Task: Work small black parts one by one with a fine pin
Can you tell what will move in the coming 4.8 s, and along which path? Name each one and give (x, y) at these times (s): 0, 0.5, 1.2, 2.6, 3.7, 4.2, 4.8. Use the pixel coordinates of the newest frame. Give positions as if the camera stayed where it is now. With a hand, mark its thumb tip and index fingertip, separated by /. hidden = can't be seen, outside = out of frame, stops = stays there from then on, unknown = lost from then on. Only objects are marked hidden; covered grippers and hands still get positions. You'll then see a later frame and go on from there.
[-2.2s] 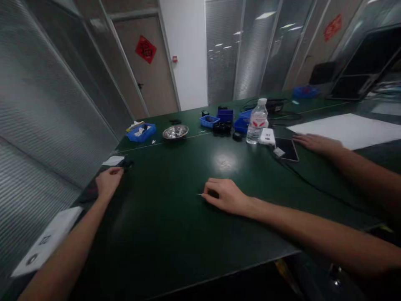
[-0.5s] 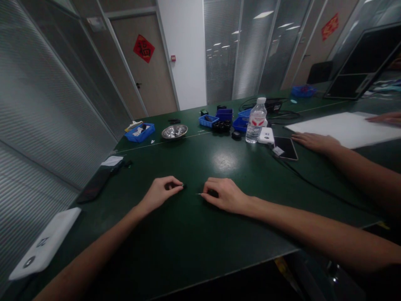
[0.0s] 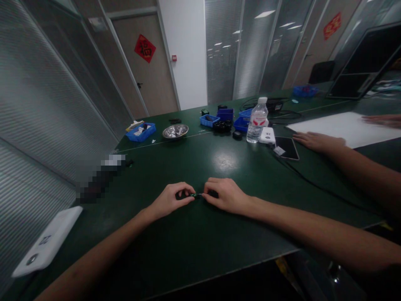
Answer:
small black part: (195, 196) (195, 196) (196, 197) (197, 197) (196, 194) (197, 196) (153, 168)
left hand: (193, 200)/(195, 195) (192, 200)/(195, 195) (193, 200)/(195, 197) (193, 200)/(196, 195) (192, 200)/(198, 190) (192, 199)/(198, 195) (151, 170)/(153, 168)

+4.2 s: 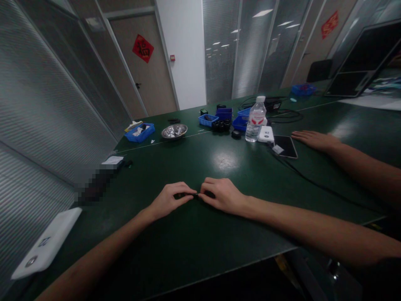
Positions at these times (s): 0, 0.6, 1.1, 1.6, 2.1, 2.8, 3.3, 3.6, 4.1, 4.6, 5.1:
small black part: (196, 196) (152, 168) (129, 167) hidden hidden hidden hidden hidden hidden hidden hidden
small black part: hidden hidden hidden hidden hidden hidden hidden (131, 165) (133, 166) (190, 193) (194, 196)
left hand: (192, 199)/(197, 195) (150, 171)/(152, 168) (129, 170)/(127, 166) (130, 171)/(129, 169) (130, 171)/(129, 169) (131, 170)/(131, 168) (131, 171)/(131, 169) (132, 171)/(131, 168) (133, 171)/(132, 168) (189, 195)/(192, 185) (192, 200)/(196, 187)

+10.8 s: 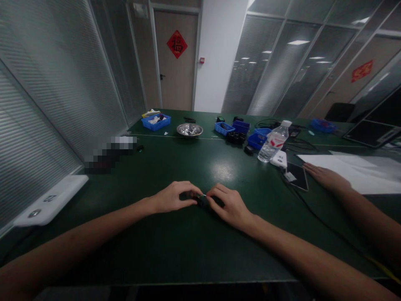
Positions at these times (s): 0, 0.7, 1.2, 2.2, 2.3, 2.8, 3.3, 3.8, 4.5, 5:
small black part: (201, 201) (199, 198) (199, 198) (199, 198) (199, 198) (199, 197) (197, 191) (143, 153) stops
left hand: (196, 205)/(203, 196) (196, 201)/(204, 196) (188, 185)/(196, 181) (193, 196)/(201, 194) (193, 196)/(199, 196) (194, 199)/(203, 196) (192, 193)/(199, 188) (144, 156)/(143, 152) (136, 154)/(134, 153) (137, 151)/(137, 150)

